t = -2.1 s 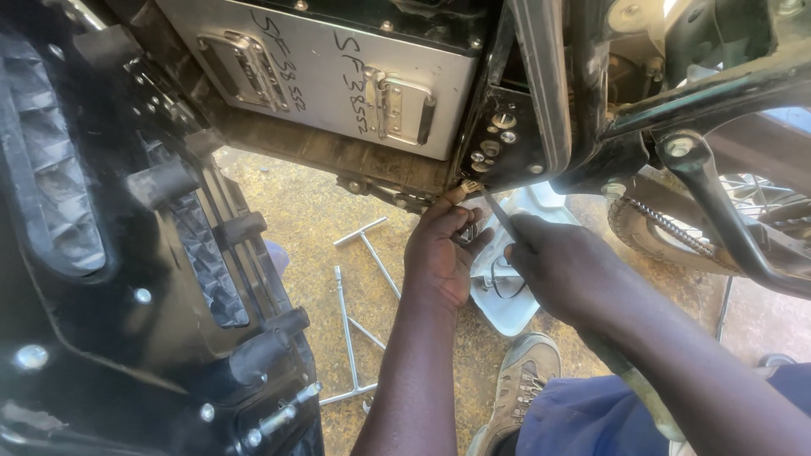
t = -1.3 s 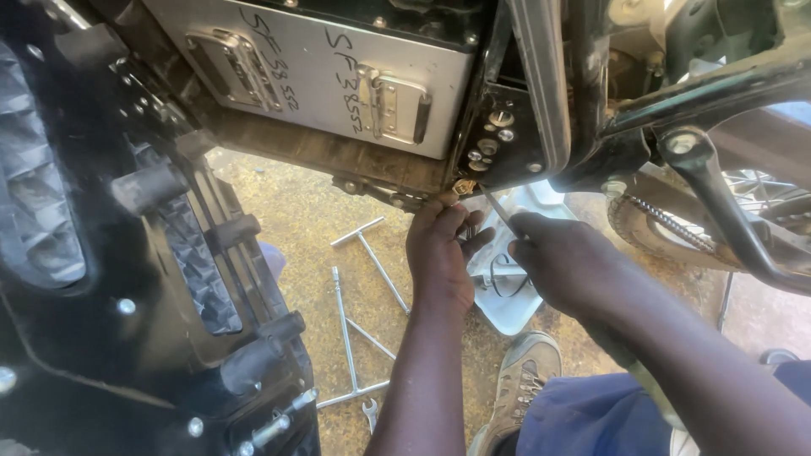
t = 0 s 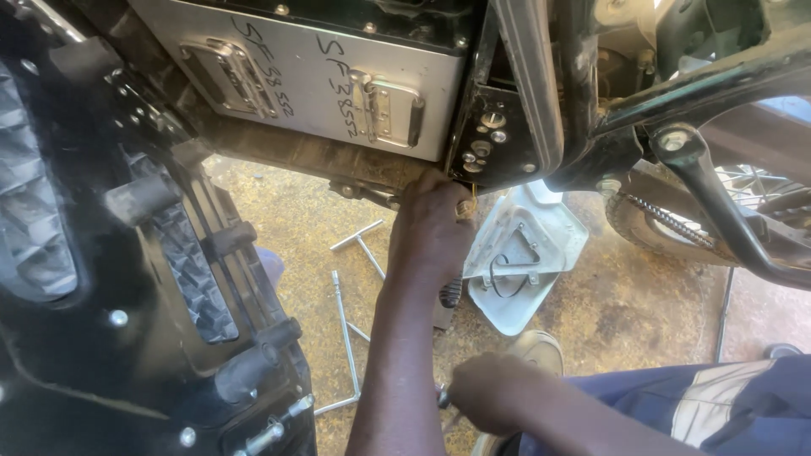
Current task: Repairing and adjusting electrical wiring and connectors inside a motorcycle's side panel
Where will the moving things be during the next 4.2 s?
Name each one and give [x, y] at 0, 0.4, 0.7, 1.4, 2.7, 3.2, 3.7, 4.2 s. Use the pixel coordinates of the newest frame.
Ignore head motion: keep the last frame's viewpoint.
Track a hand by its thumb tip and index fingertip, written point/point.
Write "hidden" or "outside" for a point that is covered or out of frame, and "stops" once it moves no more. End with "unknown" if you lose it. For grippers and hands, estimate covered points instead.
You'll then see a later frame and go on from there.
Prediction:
long metal blade tool with wrapped grip: [444, 395] [347, 353] stops
white and yellow connector plug with green wire: hidden [444, 215] [455, 210] [446, 209] [453, 219] [446, 215] [426, 233] [421, 231]
left hand: [458, 223]/[464, 211] [445, 226]/[457, 204] [458, 223]/[458, 205] [438, 179]/[445, 218] [445, 200]/[452, 228] [435, 195]/[446, 230] [418, 199]/[425, 242] [417, 201]/[422, 238]
right hand: [478, 395]/[470, 403] [477, 371]/[451, 379] [486, 212]/[476, 205] [458, 223]/[454, 206] [477, 224]/[469, 214] [462, 215]/[464, 226] [475, 228]/[451, 217] [445, 234]/[435, 220]

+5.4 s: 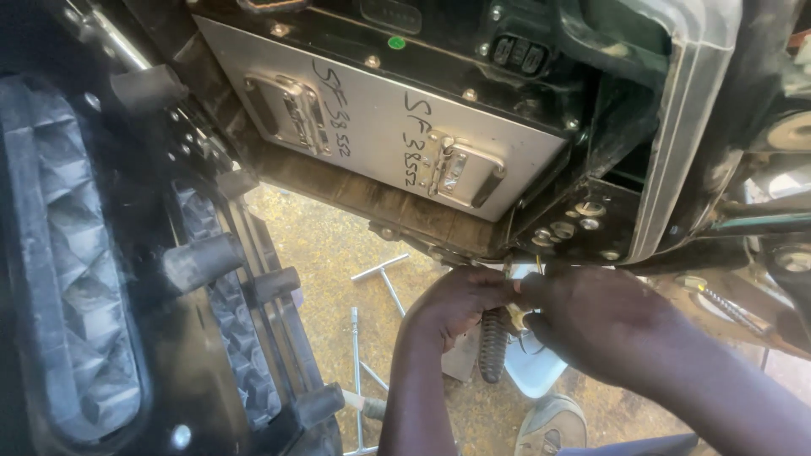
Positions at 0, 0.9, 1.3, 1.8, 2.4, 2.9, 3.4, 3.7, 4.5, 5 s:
white connector socket with yellow wire: [517, 288] hidden hidden hidden hidden hidden hidden hidden hidden [513, 269]
white and yellow connector plug with green wire: [517, 314] [522, 308] [516, 303] [510, 299] [521, 299] [514, 301] [503, 302] [509, 305] hidden hidden
left hand: [522, 288]/[524, 294] [514, 259]/[519, 284] [512, 281]/[516, 277] [510, 283]/[516, 276] [506, 314]/[495, 296] [501, 292]/[491, 290] [499, 284]/[485, 290] [505, 288]/[492, 290] [504, 285]/[495, 286] [490, 280]/[493, 268]
right hand: [536, 315]/[525, 312] [523, 323]/[518, 281] [513, 334]/[523, 298] [497, 316]/[514, 300] [500, 309]/[517, 310] [517, 326]/[519, 310] [508, 309]/[521, 308] [495, 322]/[522, 314] [491, 292]/[514, 319] [541, 316]/[520, 279]

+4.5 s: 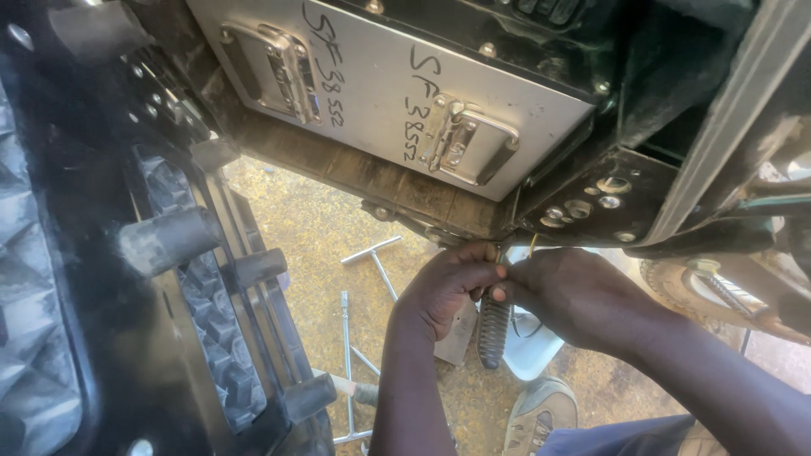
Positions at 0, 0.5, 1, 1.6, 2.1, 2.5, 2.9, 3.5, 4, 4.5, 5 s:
white connector socket with yellow wire: hidden [520, 256] [551, 274] [539, 277] [543, 276] [546, 276] [550, 276] [533, 276] [525, 274] [533, 273] [530, 270]
white and yellow connector plug with green wire: hidden hidden [524, 269] [530, 296] [529, 284] [528, 275] [528, 267] [536, 275] [528, 268] [525, 263] [525, 261]
left hand: [508, 272]/[499, 273] [493, 267]/[496, 254] [496, 331]/[509, 288] [546, 308]/[530, 278] [530, 290]/[512, 280] [554, 292]/[553, 279] [518, 264]/[514, 268] [521, 284]/[530, 290] [525, 273]/[527, 255] [521, 284]/[533, 255] [525, 283]/[531, 255]
right hand: [495, 280]/[518, 308] [550, 305]/[527, 265] [566, 295]/[541, 252] [561, 255]/[530, 253] [569, 244]/[523, 259] [581, 237]/[528, 254] [558, 268]/[530, 250] [524, 271]/[522, 259] [537, 270]/[530, 258] [553, 277]/[534, 266] [555, 280]/[534, 264]

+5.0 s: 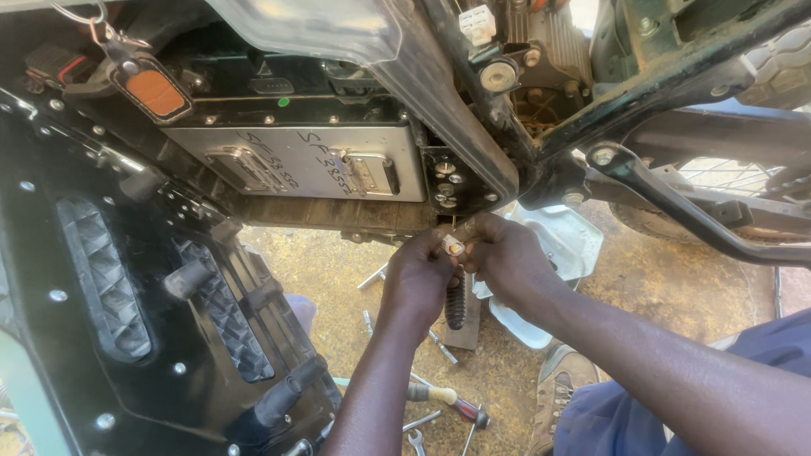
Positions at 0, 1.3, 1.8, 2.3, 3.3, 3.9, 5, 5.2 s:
white and yellow connector plug with green wire: [447, 242] hidden hidden [454, 259] [462, 260] [455, 258] [448, 256] [443, 263]
left hand: [449, 257]/[454, 236] [485, 286]/[474, 255] [440, 263]/[427, 243] [447, 270]/[453, 241] [458, 266]/[461, 255] [461, 272]/[445, 243] [445, 255]/[456, 238] [436, 249]/[453, 245]

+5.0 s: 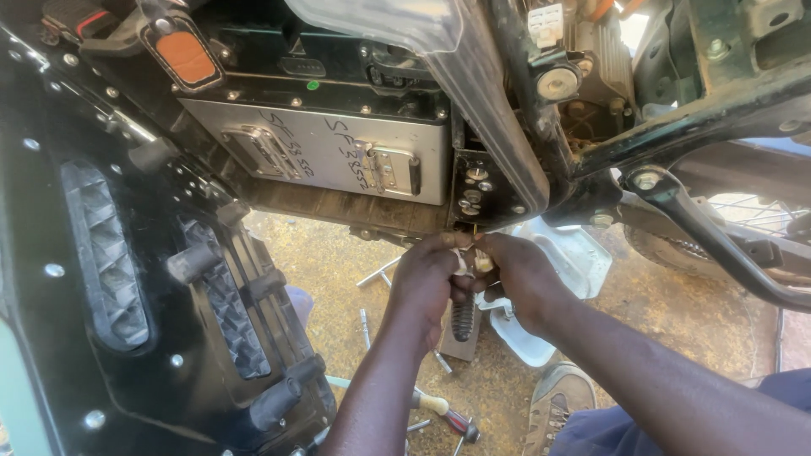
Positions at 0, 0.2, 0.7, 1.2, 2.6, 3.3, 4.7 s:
white connector socket with yellow wire: [483, 261] [476, 263] [490, 260] [482, 260] [481, 250] [478, 245] [467, 249]
left hand: [459, 263]/[471, 247] [449, 256]/[467, 254] [446, 266]/[463, 254] [452, 271]/[452, 258] [461, 266]/[467, 253] [457, 266]/[466, 255] [481, 259]/[458, 253]
right hand: [475, 244]/[468, 257] [478, 250]/[469, 257] [481, 250]/[475, 264] [487, 246]/[485, 250] [490, 245]/[479, 248] [492, 243]/[481, 254] [479, 245]/[470, 263]

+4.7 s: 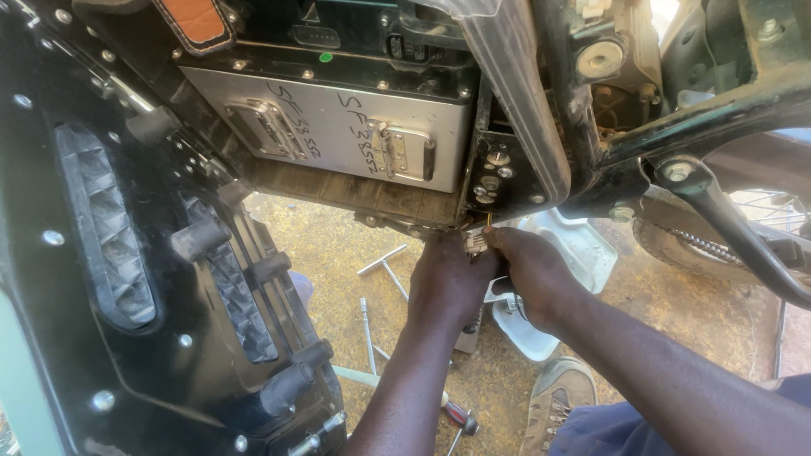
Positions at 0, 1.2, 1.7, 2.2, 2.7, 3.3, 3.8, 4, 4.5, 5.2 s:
white connector socket with yellow wire: [479, 239] hidden hidden hidden [484, 238] [488, 224] [480, 225] [475, 225] [483, 220] [484, 219]
white and yellow connector plug with green wire: [471, 244] hidden hidden hidden [472, 240] [478, 226] [472, 226] [469, 228] [475, 221] hidden
left hand: [496, 249]/[469, 243] [495, 217]/[468, 237] [495, 215]/[476, 238] [494, 214]/[490, 234] [463, 250]/[459, 245] [472, 230]/[468, 231] [471, 237]/[471, 231] [476, 241]/[471, 229] [479, 228]/[481, 222] [492, 256]/[491, 214]
right hand: [490, 235]/[480, 254] [518, 285]/[547, 306] [524, 336]/[529, 331] [510, 339]/[521, 332] [499, 300]/[503, 287] [490, 291]/[494, 256] [486, 297]/[484, 238] [489, 306]/[481, 233] [511, 288]/[497, 227] [508, 293]/[499, 238]

